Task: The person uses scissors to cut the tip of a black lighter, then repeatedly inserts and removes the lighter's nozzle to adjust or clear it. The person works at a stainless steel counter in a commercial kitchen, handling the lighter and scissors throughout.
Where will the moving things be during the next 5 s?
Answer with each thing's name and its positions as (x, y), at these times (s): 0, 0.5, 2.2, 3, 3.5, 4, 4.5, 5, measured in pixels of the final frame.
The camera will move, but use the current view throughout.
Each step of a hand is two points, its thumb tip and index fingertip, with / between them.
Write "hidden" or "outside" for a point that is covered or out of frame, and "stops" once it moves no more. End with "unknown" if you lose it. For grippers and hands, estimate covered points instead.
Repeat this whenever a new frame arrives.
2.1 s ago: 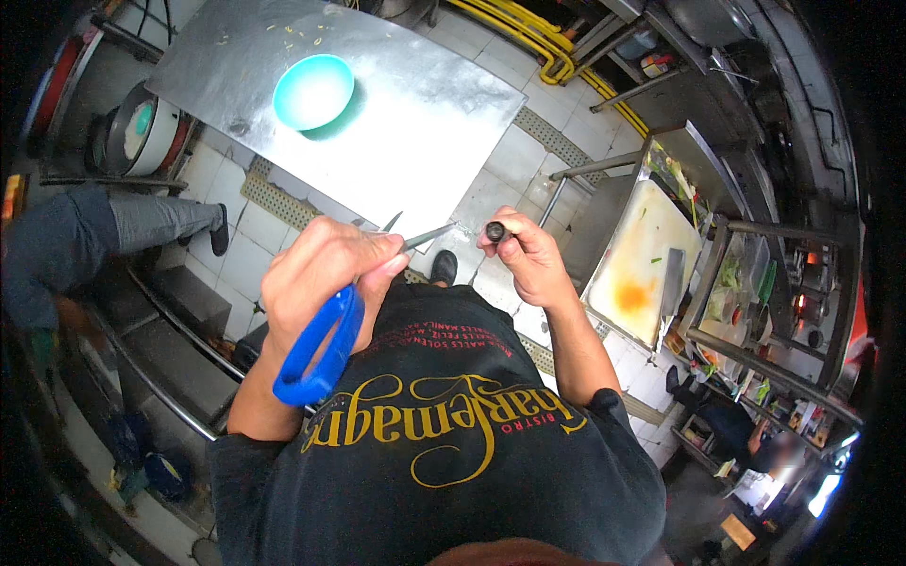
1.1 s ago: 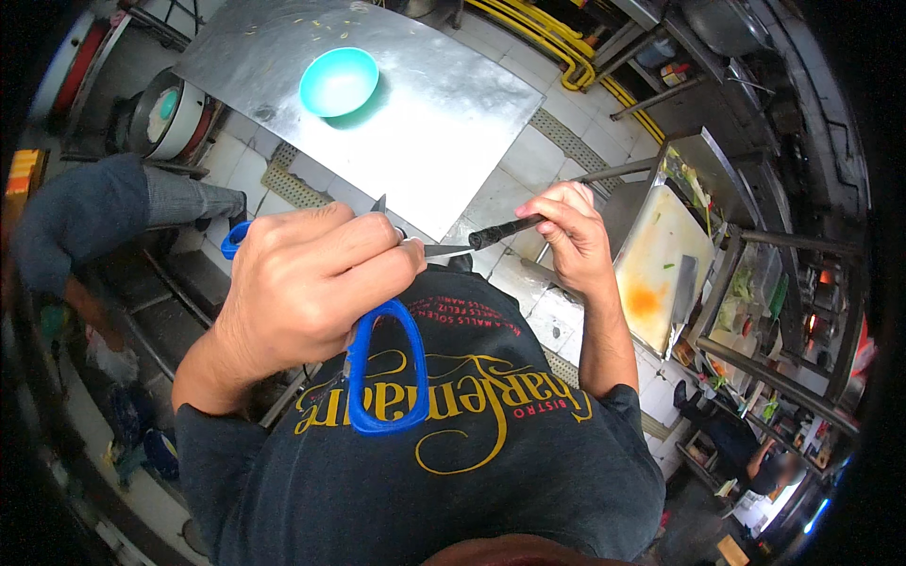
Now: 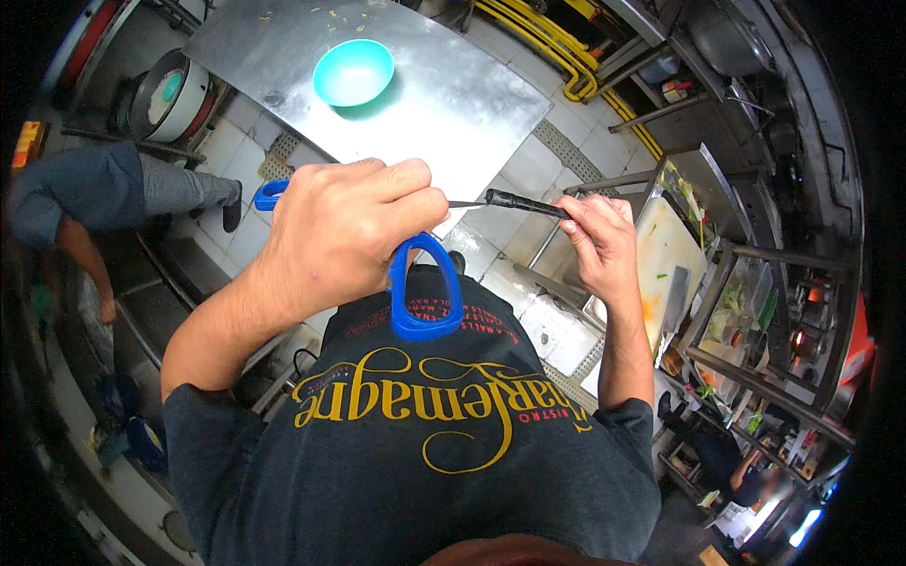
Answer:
blue-handled scissors: (405, 250) (394, 243) (428, 262) (432, 310) (426, 319) (423, 318) (447, 312) (488, 205)
black long-nozzle lighter: (552, 211) (549, 217) (558, 254) (568, 275) (568, 275) (579, 280) (580, 274) (586, 264)
left hand: (423, 220)/(422, 210) (418, 226)/(410, 216) (434, 237)/(438, 224) (470, 255)/(476, 234) (459, 266)/(464, 246) (461, 267)/(470, 245) (474, 262)/(485, 237) (492, 231)/(485, 226)
right hand: (563, 223)/(559, 205) (564, 228)/(557, 210) (570, 266)/(565, 247) (579, 278)/(554, 277) (574, 284)/(564, 271) (578, 286)/(572, 272) (576, 281)/(574, 266) (585, 267)/(586, 250)

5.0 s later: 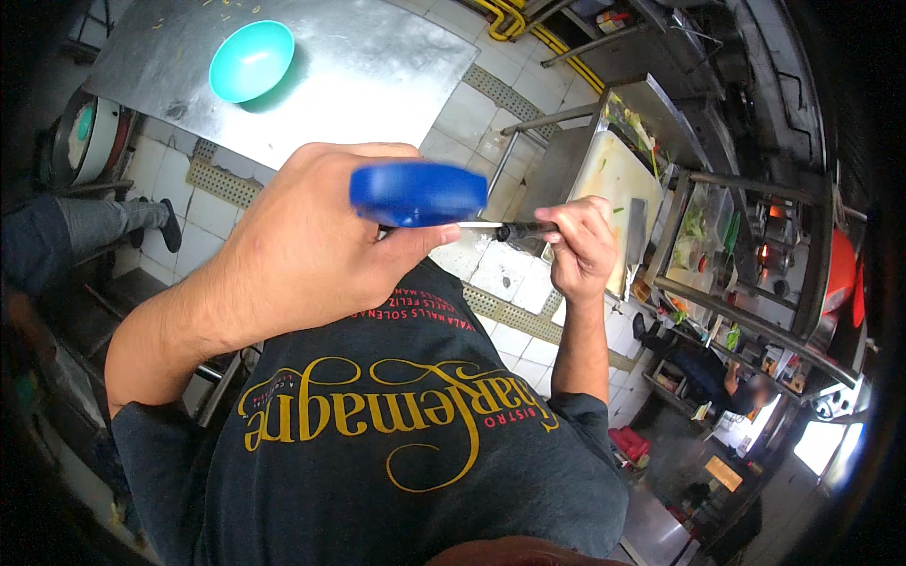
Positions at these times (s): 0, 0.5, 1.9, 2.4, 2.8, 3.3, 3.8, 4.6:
blue-handled scissors: (413, 198) (426, 228) (431, 272) (461, 245) (599, 217) (644, 193) (708, 319) (697, 349)
black long-nozzle lighter: (541, 228) (520, 250) (542, 240) (561, 249) (635, 264) (675, 310) (681, 327) (678, 338)
left hand: (425, 229)/(415, 225) (437, 240)/(426, 232) (450, 245)/(455, 229) (498, 240)/(491, 228) (612, 248)/(598, 238) (647, 209)/(639, 200) (708, 319)/(717, 315) (696, 343)/(704, 337)
right hand: (540, 231)/(539, 214) (530, 255)/(505, 255) (544, 254)/(532, 239) (567, 262)/(558, 243) (632, 268)/(643, 259) (670, 313)/(671, 307) (680, 324)/(681, 316) (677, 341)/(683, 335)

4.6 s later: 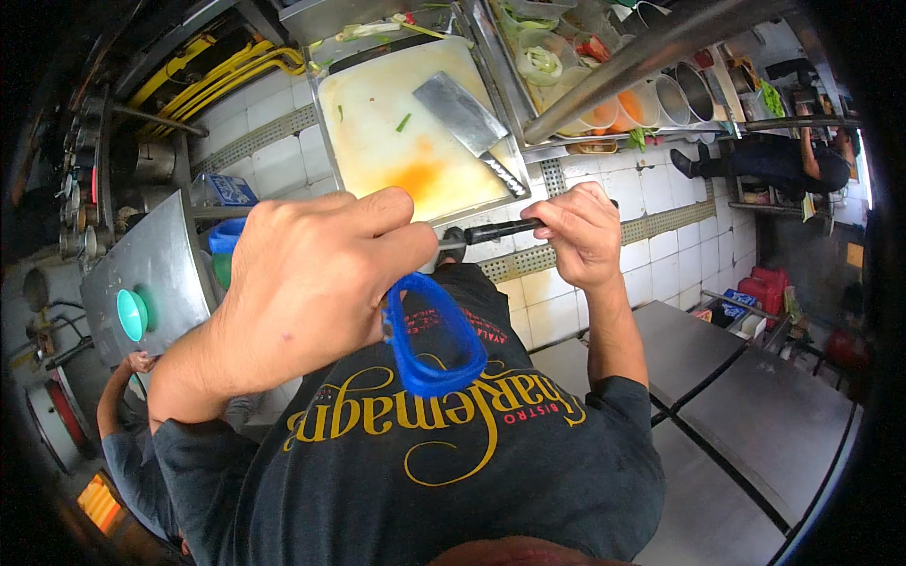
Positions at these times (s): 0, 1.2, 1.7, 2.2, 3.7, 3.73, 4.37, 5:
blue-handled scissors: (402, 291) (116, 116) (198, 9) outside (186, 3) (184, 2) (184, 6) outside
black long-nozzle lighter: (529, 224) outside (418, 111) outside (192, 101) (192, 100) (188, 91) (218, 72)
left hand: (392, 281)/(401, 254) (140, 93)/(139, 86) (219, 2)/outside outside (200, 17)/(194, 27) (199, 16)/(193, 26) (192, 13)/(191, 24) outside/(233, 4)
right hand: (537, 228)/(532, 213) outside (424, 101)/(431, 103) outside/(295, 1) (186, 92)/(202, 108) (185, 92)/(201, 107) (182, 83)/(195, 101) (211, 68)/(209, 86)

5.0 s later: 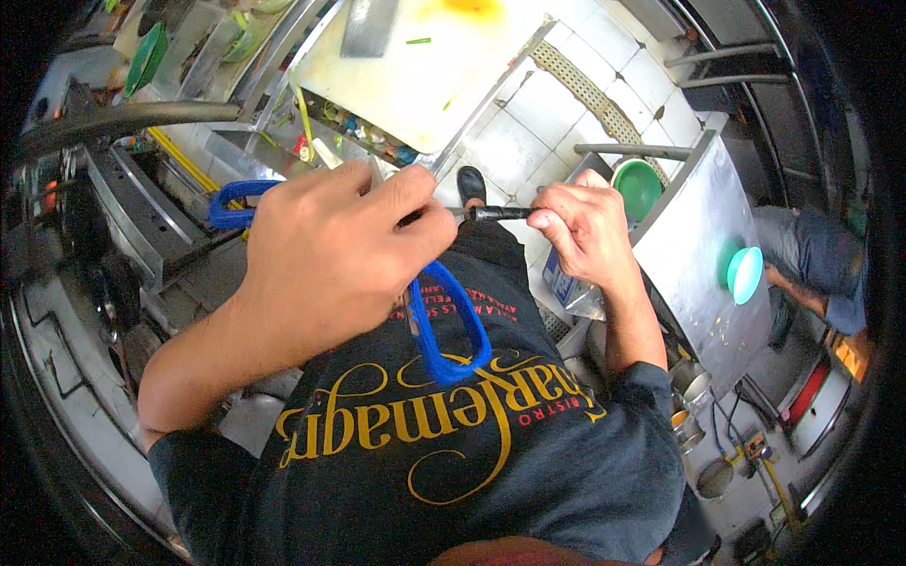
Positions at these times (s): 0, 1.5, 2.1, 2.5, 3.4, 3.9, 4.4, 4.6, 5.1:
blue-handled scissors: (422, 280) (317, 289) (344, 321) (340, 261) (330, 333) (305, 255) (280, 232) (264, 215) (298, 220)
black long-nozzle lighter: (521, 214) (474, 211) (484, 208) (473, 205) (490, 230) (485, 248) (476, 222) (471, 194) (464, 198)
left hand: (410, 248)/(422, 217) (343, 267)/(349, 244) (351, 271)/(363, 247) (341, 270)/(343, 235) (347, 306)/(353, 284) (356, 292)/(343, 282) (361, 268)/(345, 256) (353, 251)/(343, 243) (331, 253)/(317, 240)
right hand: (525, 224)/(543, 219) (481, 208)/(485, 220) (494, 203)/(505, 230) (480, 203)/(501, 217) (499, 226)/(511, 249) (495, 240)/(510, 274) (484, 213)/(508, 247) (474, 198)/(496, 216) (465, 200)/(488, 211)

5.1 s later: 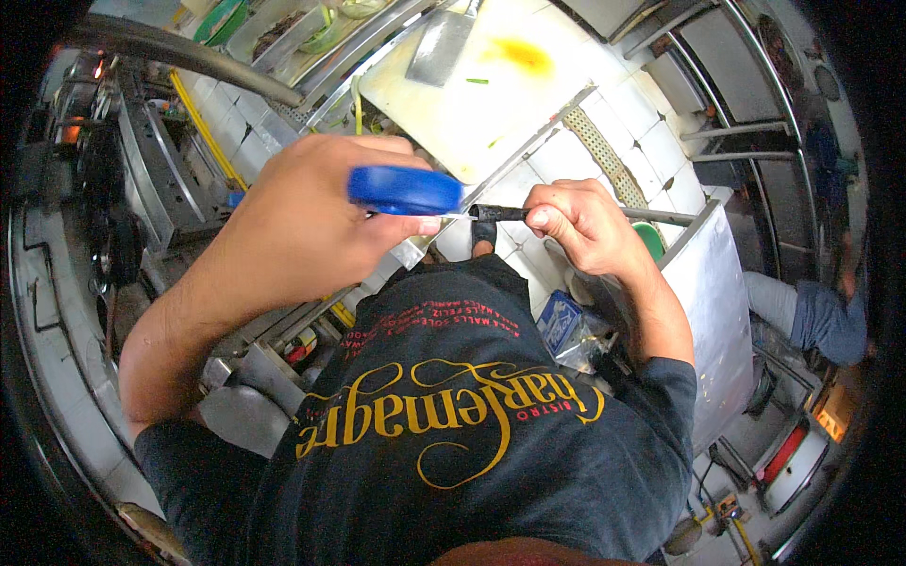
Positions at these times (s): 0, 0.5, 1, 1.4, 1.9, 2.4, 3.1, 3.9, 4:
blue-handled scissors: (399, 192) (383, 219) (282, 193) (273, 206) (276, 209) (338, 254) (324, 210) (273, 196) (272, 196)
black long-nozzle lighter: (521, 214) (495, 194) (444, 142) (418, 165) (500, 186) (513, 224) (573, 156) (471, 205) (470, 209)
left hand: (424, 226)/(411, 215) (378, 195)/(391, 174) (292, 188)/(297, 156) (285, 188)/(288, 175) (331, 175)/(336, 157) (400, 224)/(401, 204) (302, 210)/(317, 194) (272, 195)/(278, 172) (274, 196)/(280, 173)
right hand: (526, 214)/(536, 230) (491, 190)/(518, 220) (437, 152)/(455, 161) (417, 169)/(426, 175) (503, 194)/(480, 196) (522, 230)/(498, 221) (576, 172)/(560, 168) (425, 218)/(425, 213) (426, 213)/(426, 207)

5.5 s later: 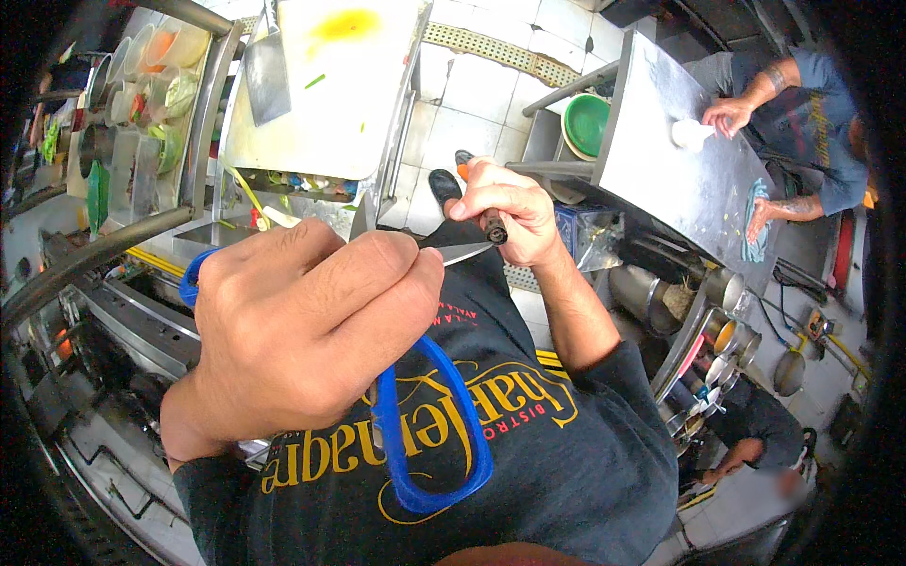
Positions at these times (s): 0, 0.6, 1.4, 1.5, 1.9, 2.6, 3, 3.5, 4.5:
blue-handled scissors: (388, 365) (349, 276) (261, 210) (272, 224) (278, 244) (288, 209) (317, 227) (280, 219) (297, 237)
black long-nozzle lighter: (490, 221) (493, 191) (493, 119) (484, 127) (484, 144) (456, 153) (449, 159) (441, 161) (431, 166)
left hand: (400, 309)/(410, 270) (392, 249)/(398, 235) (319, 192)/(314, 178) (326, 203)/(323, 185) (324, 223)/(329, 207) (322, 218)/(321, 205) (321, 223)/(322, 212) (317, 224)/(316, 213) (288, 241)/(282, 226)
right hand: (484, 222)/(453, 215) (483, 188)/(479, 174) (487, 139)/(481, 108) (479, 140)/(478, 112) (456, 156)/(479, 131) (449, 162)/(470, 147) (446, 170)/(457, 157) (443, 174)/(452, 160) (426, 180)/(436, 166)

